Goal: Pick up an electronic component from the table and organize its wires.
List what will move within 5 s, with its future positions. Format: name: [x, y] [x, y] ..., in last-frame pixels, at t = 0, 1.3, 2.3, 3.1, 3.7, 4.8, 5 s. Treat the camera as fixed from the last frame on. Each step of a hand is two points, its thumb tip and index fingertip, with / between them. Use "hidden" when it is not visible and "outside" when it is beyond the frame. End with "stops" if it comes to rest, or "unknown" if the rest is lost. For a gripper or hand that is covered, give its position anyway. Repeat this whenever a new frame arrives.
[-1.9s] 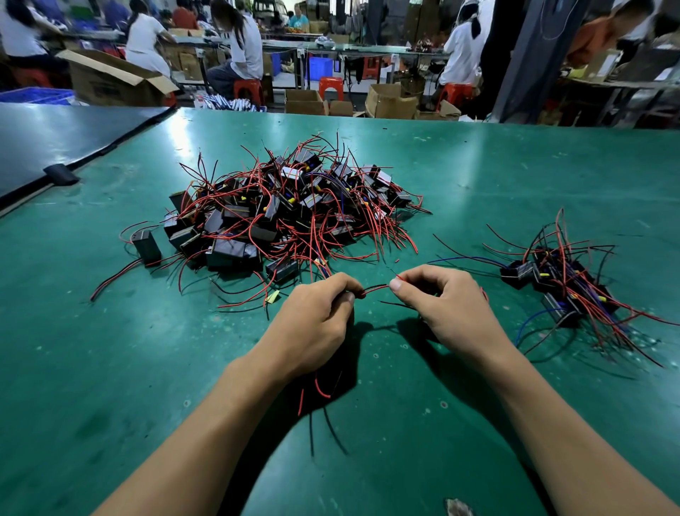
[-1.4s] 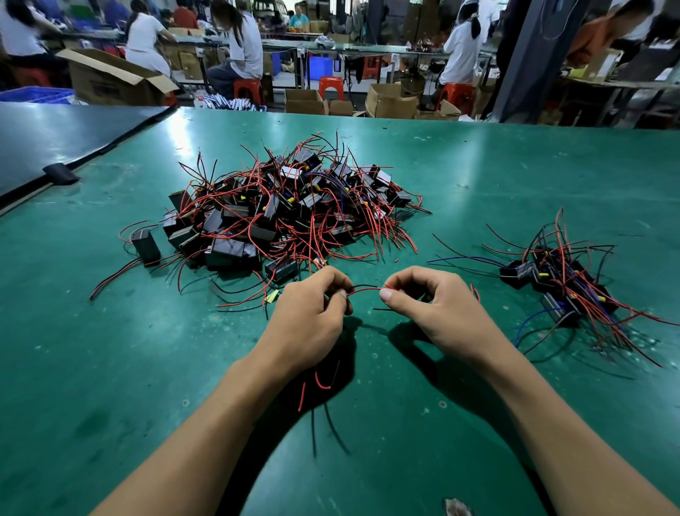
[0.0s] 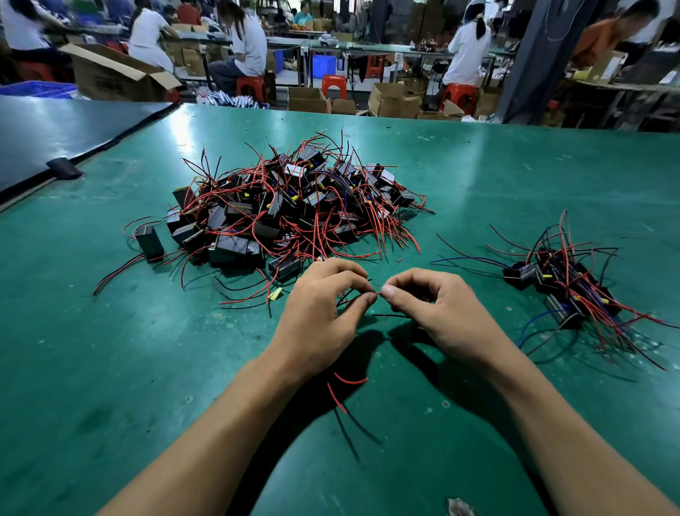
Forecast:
left hand: [371, 296]/[369, 292] [371, 299]/[368, 296] [369, 292]/[372, 287] [363, 281]/[366, 272] [371, 281]/[373, 273] [376, 285]/[374, 284] [378, 286]/[372, 284]
right hand: [381, 291]/[383, 300] [379, 299]/[381, 301] [386, 286]/[381, 286] [380, 290]/[379, 275] [378, 288]/[392, 271] [380, 281]/[384, 290] [382, 278]/[387, 297]

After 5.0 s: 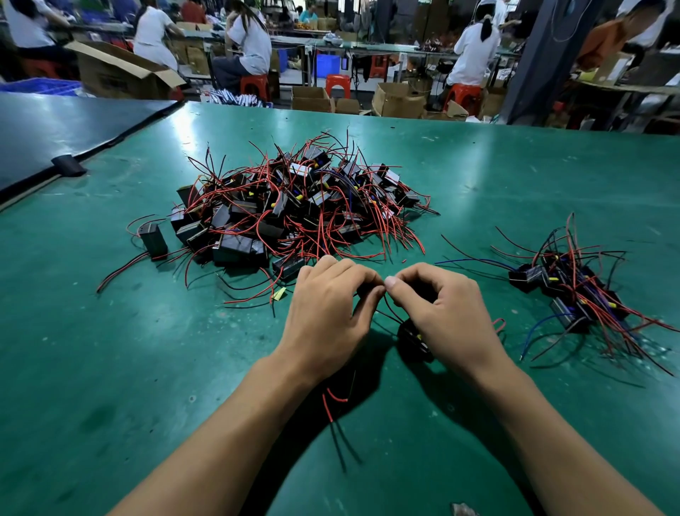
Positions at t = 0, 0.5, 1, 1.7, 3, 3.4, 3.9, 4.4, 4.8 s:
black component with red and black wires: hidden hidden hidden hidden hidden [337, 320] [326, 342] stops
left hand: [382, 287]/[376, 285] [379, 286]/[375, 287] [380, 288]/[376, 288] [384, 286]/[378, 286] [379, 288]/[379, 286] [349, 270]/[355, 259] [366, 299]/[373, 294] [377, 298]/[381, 310] [378, 302]/[381, 310]
right hand: [387, 279]/[392, 299] [388, 294]/[387, 281] [386, 293]/[385, 282] [389, 289]/[394, 300] [384, 287]/[389, 300] [404, 274]/[403, 287] [387, 308]/[383, 308] [378, 302]/[367, 308] [381, 322]/[370, 313]

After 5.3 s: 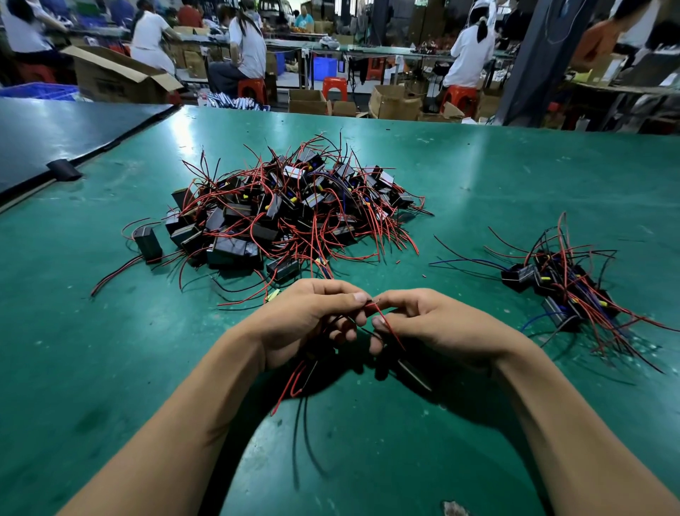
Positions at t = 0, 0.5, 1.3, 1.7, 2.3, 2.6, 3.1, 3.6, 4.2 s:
black component with yellow part and wires: [412, 372] [413, 385] [410, 372] [411, 369] [405, 359] [403, 358] [400, 361] [395, 357] [395, 358]
left hand: [366, 300]/[372, 306] [368, 313]/[372, 301] [368, 305]/[366, 292] [372, 309]/[373, 305] [376, 302]/[372, 298] [376, 304]/[372, 298] [373, 304]/[374, 301] [367, 299]/[366, 299] [366, 303]/[365, 303]
right hand: [372, 321]/[359, 320] [372, 329]/[359, 316] [377, 314]/[373, 310] [376, 311]/[372, 311] [372, 301]/[379, 298] [371, 301]/[379, 295] [374, 294]/[378, 295] [373, 300]/[372, 295] [372, 298]/[369, 292]

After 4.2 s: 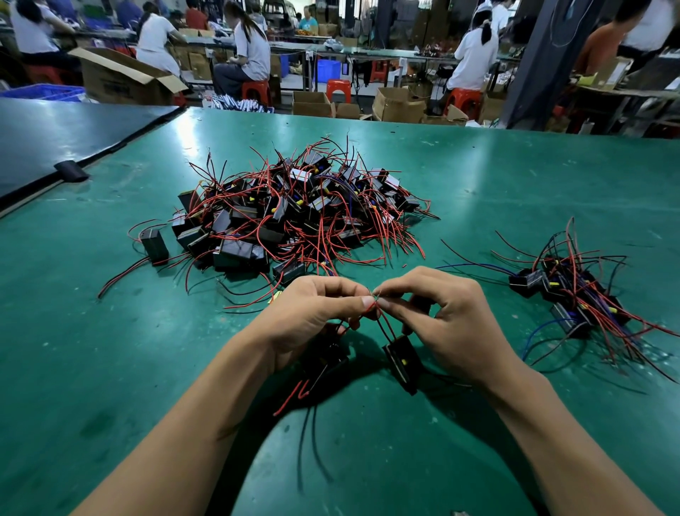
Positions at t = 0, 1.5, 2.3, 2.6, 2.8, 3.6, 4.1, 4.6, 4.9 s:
black component with red and black wires: [326, 356] [324, 360] [324, 358] [323, 358] [320, 361] [320, 360] [320, 358] [327, 354] [340, 330]
black component with yellow part and wires: [404, 363] [401, 366] [394, 362] [394, 364] [398, 374] [391, 370] [391, 371] [394, 371] [400, 356]
left hand: [375, 306]/[374, 307] [374, 308]/[374, 305] [366, 302]/[365, 300] [367, 306]/[367, 304] [370, 314]/[371, 310] [371, 309]/[373, 308] [372, 309]/[372, 306] [372, 304]/[372, 299] [347, 291]/[354, 289]
right hand: [380, 301]/[378, 295] [381, 295]/[374, 288] [379, 307]/[372, 295] [376, 301]/[373, 280] [378, 299]/[378, 301] [376, 300]/[380, 290] [375, 297]/[376, 299] [376, 293]/[380, 305] [416, 276]/[412, 285]

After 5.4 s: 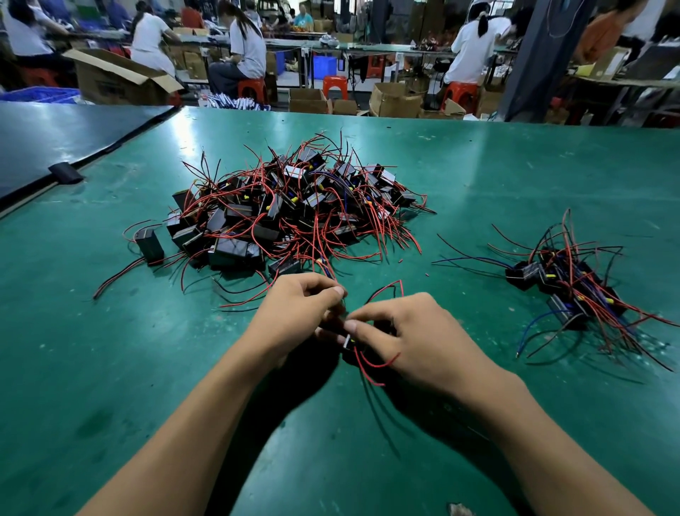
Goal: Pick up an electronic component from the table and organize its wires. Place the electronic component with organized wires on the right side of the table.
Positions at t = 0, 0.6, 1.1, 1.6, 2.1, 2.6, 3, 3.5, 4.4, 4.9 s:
black component with red and black wires: [351, 340] [381, 319] [402, 346] [414, 320] [428, 293] [427, 293] [517, 295] stops
black component with yellow part and wires: hidden hidden [426, 334] [449, 327] [472, 320] [481, 315] [538, 322] stops
black box component with red wires: [287, 268] [287, 268] [287, 268] [287, 268] [287, 268] [287, 268] [287, 268] [283, 271] [318, 295] [336, 302]
left hand: [340, 291]/[345, 299] [350, 293]/[357, 302] [363, 304]/[378, 308] [360, 299]/[372, 306] [361, 299]/[372, 305] [319, 273]/[334, 279] [331, 284]/[338, 289] [289, 286]/[278, 252] [320, 298]/[315, 286] [356, 298]/[327, 297]
right hand: [347, 321]/[342, 312] [387, 297]/[385, 299] [383, 270]/[384, 300] [405, 289]/[400, 296] [461, 226]/[445, 275] [349, 319]/[342, 298] [428, 281]/[453, 262] [353, 316]/[347, 314] [393, 270]/[404, 303] [363, 252]/[358, 250]

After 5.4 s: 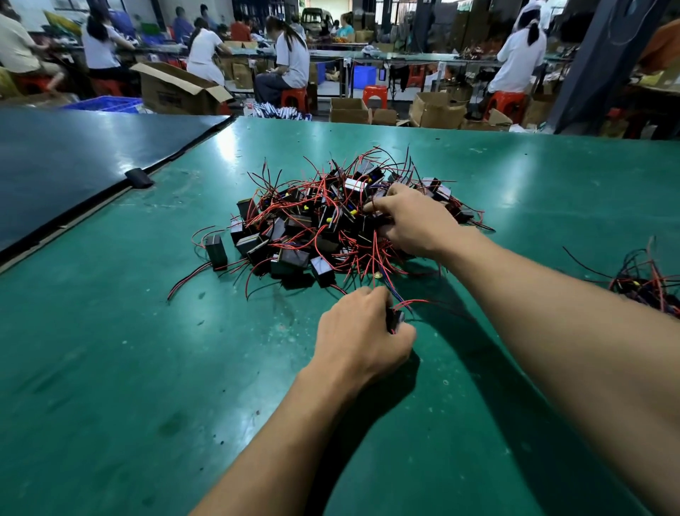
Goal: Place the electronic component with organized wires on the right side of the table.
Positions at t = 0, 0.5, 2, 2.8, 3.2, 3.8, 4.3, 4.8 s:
black box component with red wires: [392, 318] [391, 319] [388, 338] [397, 334] [401, 332] [397, 323] hidden hidden
black box component with red wires: [382, 216] [443, 176] [484, 333] [512, 325] [509, 317] [506, 321] [490, 318] [486, 329]
left hand: [405, 317]/[391, 310] [412, 310]/[393, 317] [377, 301]/[396, 290] [447, 354]/[439, 330] [400, 331]/[417, 319] [405, 313]/[410, 306] [410, 299]/[413, 301] [417, 283]/[422, 281]
right hand: [381, 221]/[366, 207] [442, 166]/[441, 173] [493, 348]/[471, 333] [482, 319]/[483, 316] [469, 320]/[467, 317] [469, 319]/[460, 314] [453, 304]/[458, 310] [458, 293]/[455, 302]

